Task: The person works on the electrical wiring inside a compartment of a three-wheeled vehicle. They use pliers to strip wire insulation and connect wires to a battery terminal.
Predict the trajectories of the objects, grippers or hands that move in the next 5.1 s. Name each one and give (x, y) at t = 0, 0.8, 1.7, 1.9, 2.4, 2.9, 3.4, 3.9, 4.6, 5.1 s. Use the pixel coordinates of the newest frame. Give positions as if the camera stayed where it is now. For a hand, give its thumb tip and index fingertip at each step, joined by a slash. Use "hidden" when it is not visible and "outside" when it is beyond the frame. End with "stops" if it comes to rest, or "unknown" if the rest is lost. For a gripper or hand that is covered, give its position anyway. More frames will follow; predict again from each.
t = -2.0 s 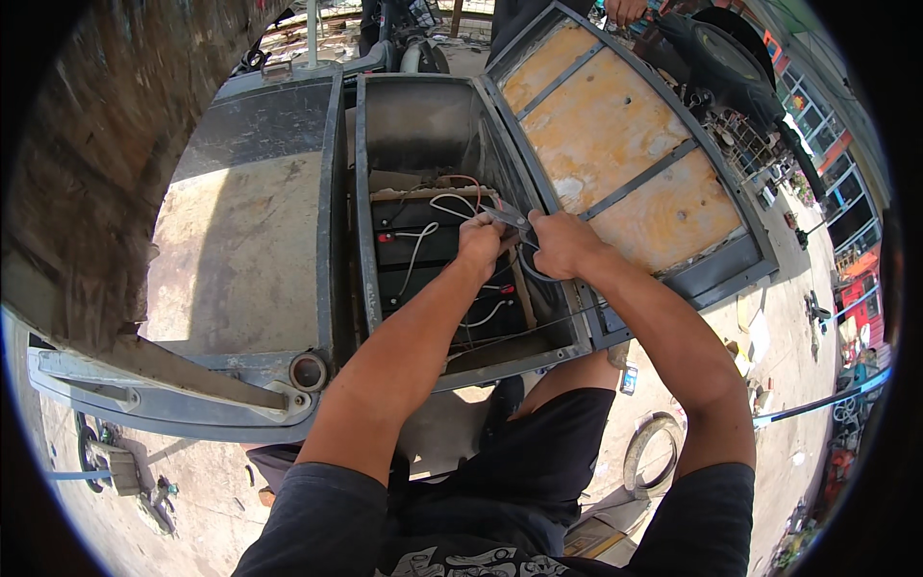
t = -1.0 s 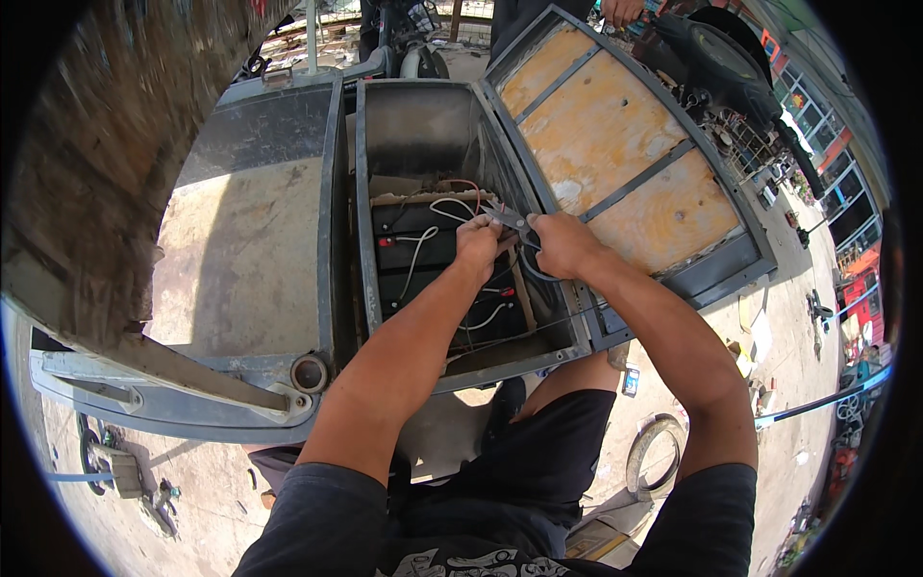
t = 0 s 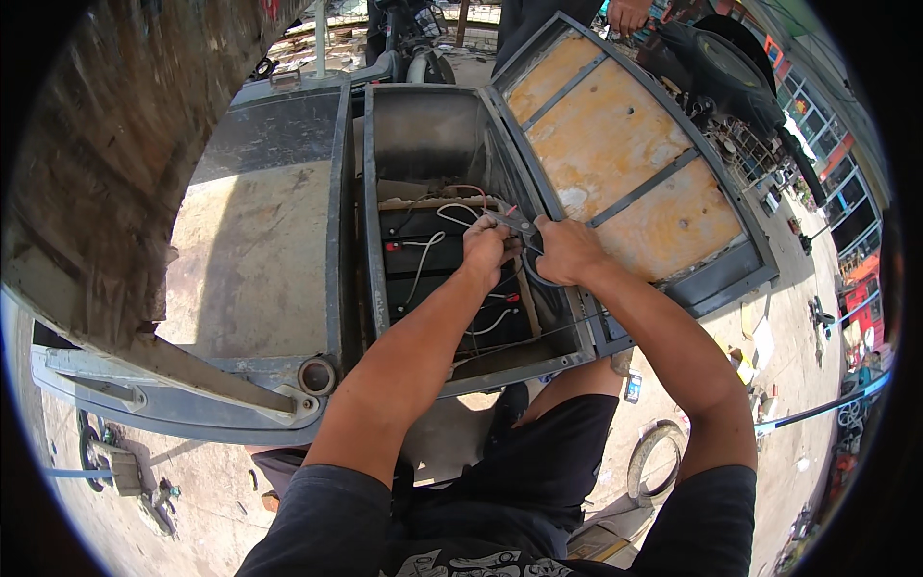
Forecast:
left hand: (506, 228)/(510, 222) (508, 228)/(510, 224) (505, 228)/(507, 223) (504, 228)/(506, 223) (504, 224)/(507, 221) (506, 220)/(507, 219) (507, 222)/(506, 224) (506, 221)/(505, 224) (506, 218)/(506, 220) (525, 213)/(519, 227)
right hand: (553, 255)/(551, 236) (550, 252)/(548, 236) (551, 250)/(545, 235) (549, 251)/(545, 232) (546, 251)/(546, 233) (540, 252)/(545, 229) (534, 250)/(546, 231) (532, 251)/(544, 234) (532, 248)/(544, 235) (533, 242)/(547, 233)

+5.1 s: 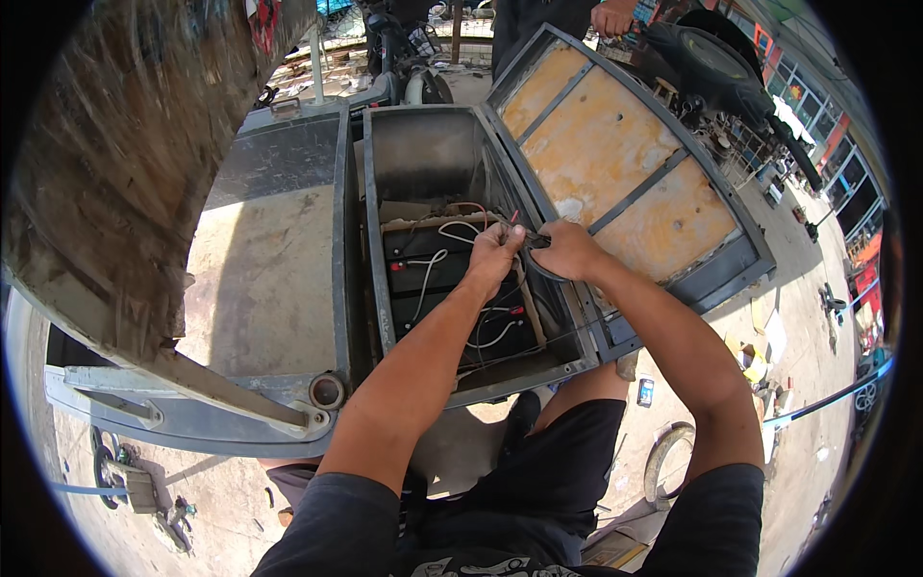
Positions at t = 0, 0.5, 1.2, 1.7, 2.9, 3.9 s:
large black-handled scissors: (534, 239) (533, 239) (623, 198) (626, 450) hidden hidden
red and black battery cable: (505, 225) (503, 225) (500, 222) (492, 222) stops
left hand: (523, 226)/(518, 240) (519, 225)/(514, 242) (512, 227)/(519, 233) (500, 220)/(515, 230) (490, 217)/(499, 227) (482, 222)/(486, 236)
right hand: (532, 254)/(546, 244) (531, 250)/(544, 246) (616, 220)/(632, 200) (628, 447)/(629, 452) (694, 370)/(678, 389) (503, 242)/(498, 239)

